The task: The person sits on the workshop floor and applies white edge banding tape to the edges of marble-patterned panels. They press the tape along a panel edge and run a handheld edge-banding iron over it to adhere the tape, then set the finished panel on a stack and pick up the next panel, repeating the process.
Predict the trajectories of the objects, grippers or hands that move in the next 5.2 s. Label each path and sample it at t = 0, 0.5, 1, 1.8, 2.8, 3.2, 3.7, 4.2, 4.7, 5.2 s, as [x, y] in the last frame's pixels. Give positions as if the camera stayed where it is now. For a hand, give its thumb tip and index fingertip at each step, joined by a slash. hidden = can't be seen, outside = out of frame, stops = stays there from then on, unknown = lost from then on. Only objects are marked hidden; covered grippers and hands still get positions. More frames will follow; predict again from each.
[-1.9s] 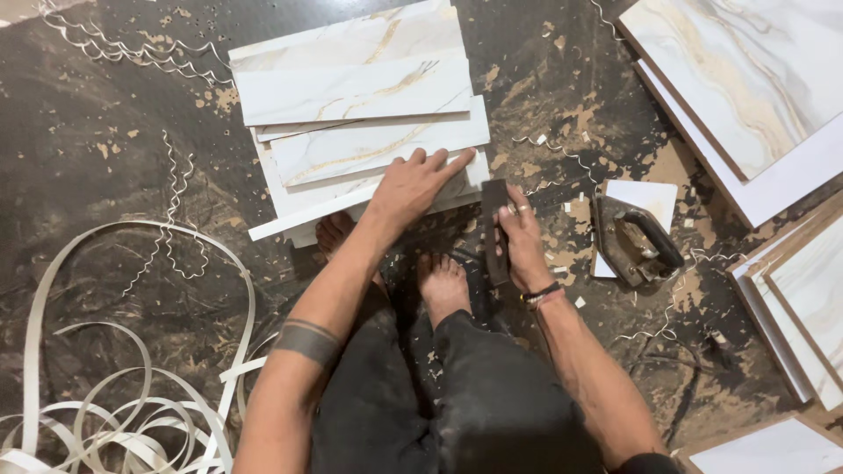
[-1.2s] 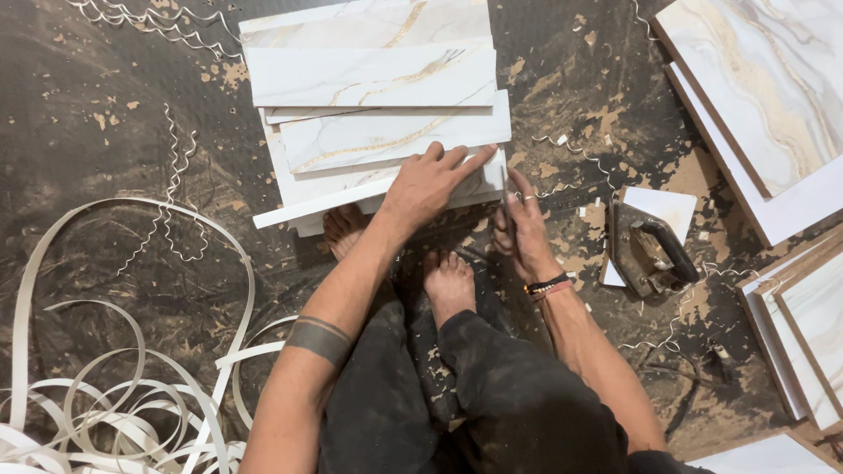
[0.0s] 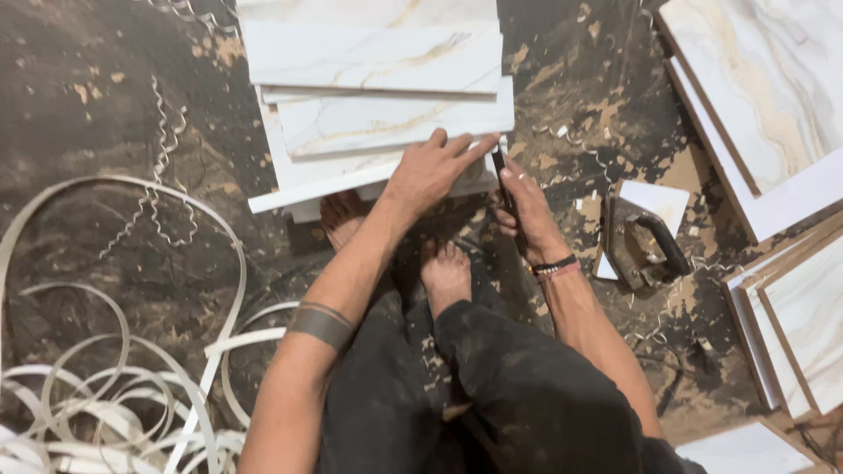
narrow marble-patterned panel: [375, 178] [419, 203] [406, 240] [397, 207] [386, 187] [372, 216] [379, 226] [367, 221] [402, 230] [405, 233]
flat dark metal trimming blade: [506, 188] [540, 203] [513, 220] [524, 228] [519, 232] [503, 195] [493, 206] [516, 171] [513, 206] [533, 203]
left hand: [456, 165]/[497, 130] [476, 193]/[511, 161] [466, 233]/[478, 210] [313, 216]/[289, 197] [334, 195]/[340, 180] [314, 219]/[309, 206] [294, 226]/[254, 193] [292, 222]/[259, 188] [370, 217]/[349, 169] [361, 229]/[345, 180]
right hand: [505, 173]/[499, 152] [544, 181]/[529, 189] [495, 217]/[503, 204] [517, 210]/[517, 208] [529, 202]/[521, 192] [506, 187]/[503, 170] [490, 196]/[485, 183] [463, 193]/[446, 194] [476, 207]/[465, 199] [478, 207]/[468, 202]

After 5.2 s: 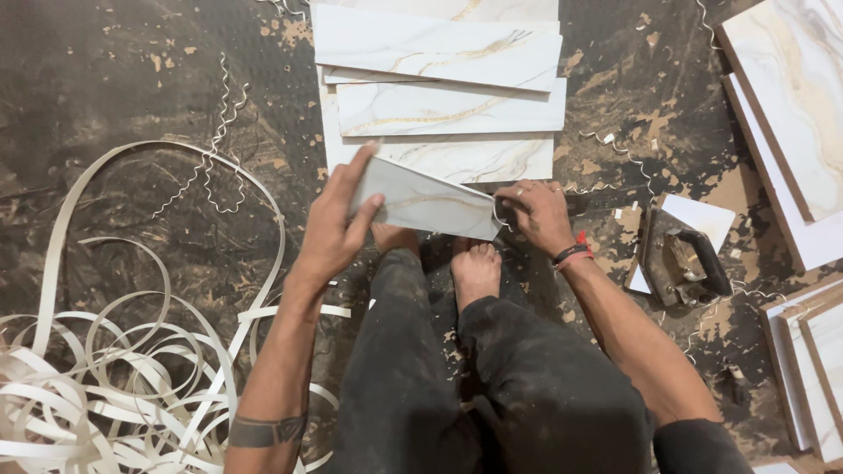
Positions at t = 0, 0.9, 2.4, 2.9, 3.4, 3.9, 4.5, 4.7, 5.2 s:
narrow marble-patterned panel: [428, 200] [459, 206] [813, 315] outside stops
narrow marble-patterned panel: [450, 109] [450, 109] [450, 109] [450, 109] [440, 109] [445, 113] [437, 134] [426, 119] [439, 142]
flat dark metal trimming blade: [560, 203] [558, 233] [554, 279] stops
short white edge banding strip: [279, 311] [279, 311] [279, 311] [279, 311] [279, 311] [280, 320] [324, 402] [307, 285] [271, 315]
left hand: [379, 199]/[368, 143] [420, 198]/[414, 140] [378, 230]/[390, 206] [414, 231]/[421, 210] [359, 289]/[361, 273] [323, 323]/[319, 298] [375, 395]/[372, 391] [317, 291]/[309, 266] [329, 247]/[329, 233]
right hand: [503, 198]/[492, 191] [576, 185]/[578, 177] [763, 320]/[745, 310] [762, 245]/[787, 238] [464, 144]/[471, 89] [491, 140]/[487, 98] [498, 163]/[481, 120] [494, 157]/[480, 117] [478, 160]/[461, 133]

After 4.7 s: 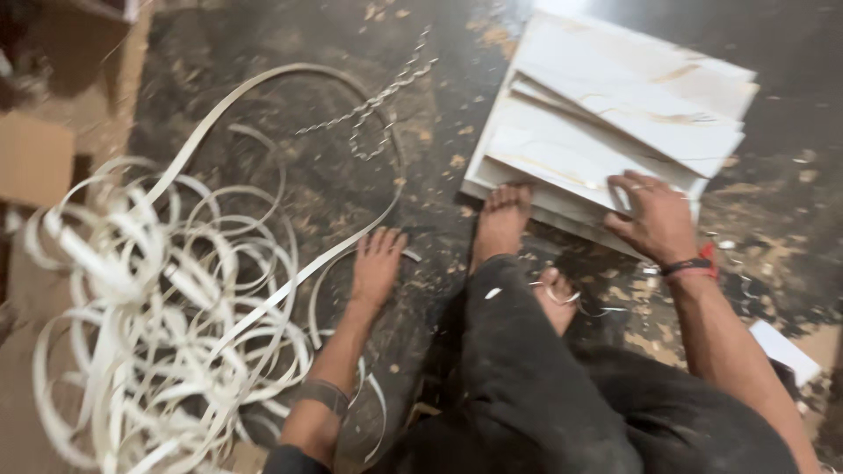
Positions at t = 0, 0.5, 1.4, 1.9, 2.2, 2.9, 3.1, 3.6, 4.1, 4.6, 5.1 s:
narrow marble-patterned panel: [590, 165] [590, 188] [584, 192] [587, 193] [590, 191] [581, 194] [576, 192] [581, 194] [570, 190] [566, 192] [575, 189]
old black-handled iron: [774, 379] [774, 379] [774, 379] [774, 379] [774, 379] [774, 379] [774, 379] [754, 387] [738, 295] [724, 225] [628, 192]
short white edge banding strip: [406, 253] [381, 262] [525, 214] [532, 180] [572, 187] [570, 188] [560, 185] [575, 187] [568, 184] stops
left hand: [398, 261]/[402, 238] [437, 230]/[441, 218] [530, 223]/[527, 202] [563, 197]/[568, 183] [538, 191]/[541, 174] [558, 205]/[588, 180] [604, 211]/[626, 204] [619, 211]/[624, 207] [617, 207]/[619, 205] [619, 211]/[629, 205] [512, 174]/[512, 163]
right hand: [609, 218]/[612, 181] [594, 216]/[591, 187] [605, 210]/[595, 188] [581, 209]/[594, 181] [624, 214]/[627, 202] [678, 232]/[688, 215] [678, 234]/[689, 215] [781, 364]/[800, 369] [772, 284]/[769, 278] [744, 194]/[761, 188] [633, 157]/[645, 157]

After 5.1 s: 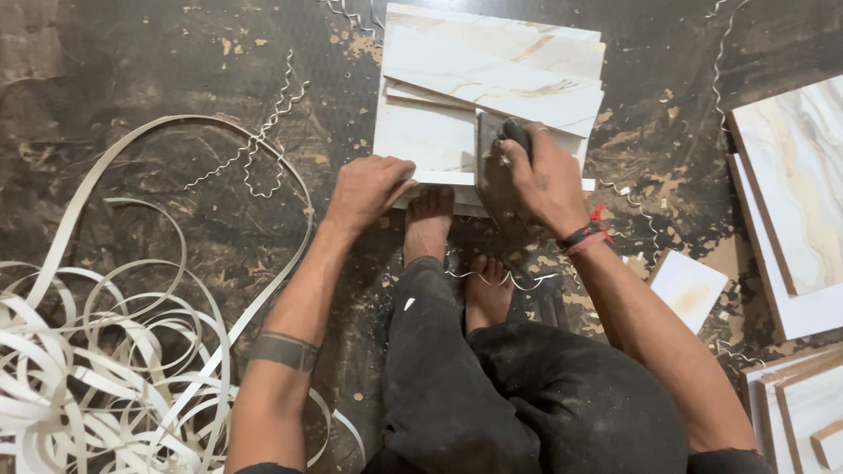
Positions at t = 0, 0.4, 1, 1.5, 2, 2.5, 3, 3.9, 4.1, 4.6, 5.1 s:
old black-handled iron: [507, 178] [516, 172] [579, 181] [429, 175] [394, 179] [385, 180] [387, 182] [386, 176] [389, 178] [536, 175] [577, 178]
short white edge banding strip: [458, 178] [458, 178] [474, 179] [460, 183] [475, 180] stops
left hand: [412, 181]/[409, 170] [409, 180]/[399, 172] [414, 183]/[407, 175] [372, 176]/[371, 167] [375, 174]/[375, 172] [384, 170]/[382, 166] [371, 178]/[370, 176] [374, 200]/[363, 155] [370, 205]/[361, 157] [383, 184]/[381, 170] [379, 182]/[378, 165]
right hand: [508, 141]/[522, 137] [520, 149]/[529, 135] [589, 154]/[596, 139] [428, 152]/[443, 137] [398, 151]/[415, 143] [395, 149]/[414, 139] [396, 149]/[415, 140] [388, 153]/[405, 141] [381, 154]/[398, 143] [541, 156]/[548, 144] [582, 146]/[585, 141]

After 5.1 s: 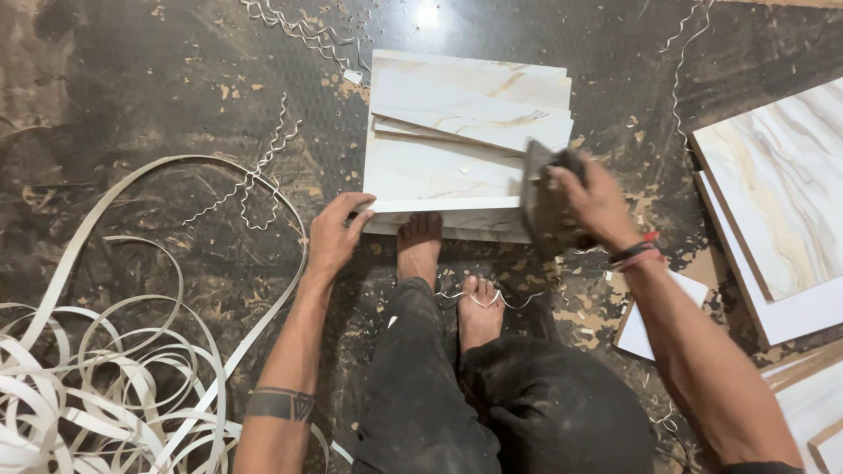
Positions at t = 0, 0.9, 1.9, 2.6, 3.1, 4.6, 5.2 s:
narrow marble-patterned panel: [454, 208] [459, 209] [463, 212] [465, 220] [451, 216] [460, 203] [474, 195]
old black-handled iron: [556, 200] [511, 192] [677, 322] stops
short white edge banding strip: [457, 203] [457, 203] [467, 206] [467, 218] [454, 214] [455, 210] [474, 204]
left hand: [369, 213]/[368, 196] [382, 221]/[381, 197] [446, 217]/[444, 204] [418, 197]/[398, 195] [526, 210]/[509, 170] [419, 231]/[426, 188] [366, 199]/[375, 167]
right hand: [559, 171]/[561, 166] [503, 174]/[513, 164] [545, 244]/[560, 215] [512, 195]/[527, 216] [523, 184]/[531, 205] [457, 238]/[455, 182] [557, 162]/[571, 124]

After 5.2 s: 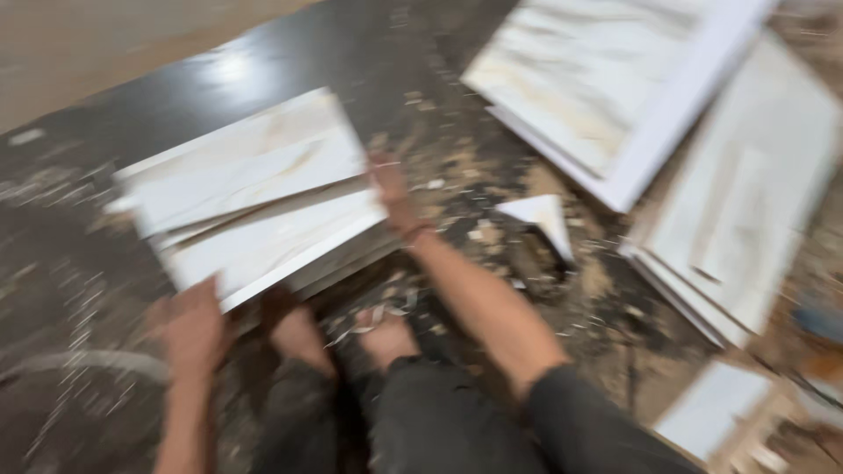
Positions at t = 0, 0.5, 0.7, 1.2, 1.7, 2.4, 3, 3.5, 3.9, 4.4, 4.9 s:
narrow marble-patterned panel: [300, 254] [301, 278] [296, 281] [282, 319] [328, 299] [260, 308] [279, 409] [301, 406] [310, 409] [326, 389] [246, 392]
flat dark metal trimming blade: [436, 321] [436, 321] [436, 321] [450, 300] [733, 252] [525, 326] hidden hidden hidden hidden [408, 312]
left hand: [222, 304]/[211, 271] [305, 303]/[282, 270] [309, 312]/[278, 259] [297, 329]/[271, 292] [315, 337]/[316, 287] [305, 373]/[234, 249] outside/[220, 335] [374, 463]/[259, 333] [375, 462]/[274, 335] [367, 421]/[312, 321] [302, 402]/[111, 335]
right hand: [361, 177]/[349, 140] [435, 327]/[450, 295] [434, 330]/[450, 296] [441, 290]/[443, 273] [771, 244]/[731, 228] [504, 247]/[506, 186] [340, 430]/[284, 315] [370, 427]/[305, 311] [377, 431]/[311, 324] [385, 454]/[308, 350] [390, 256]/[373, 216]

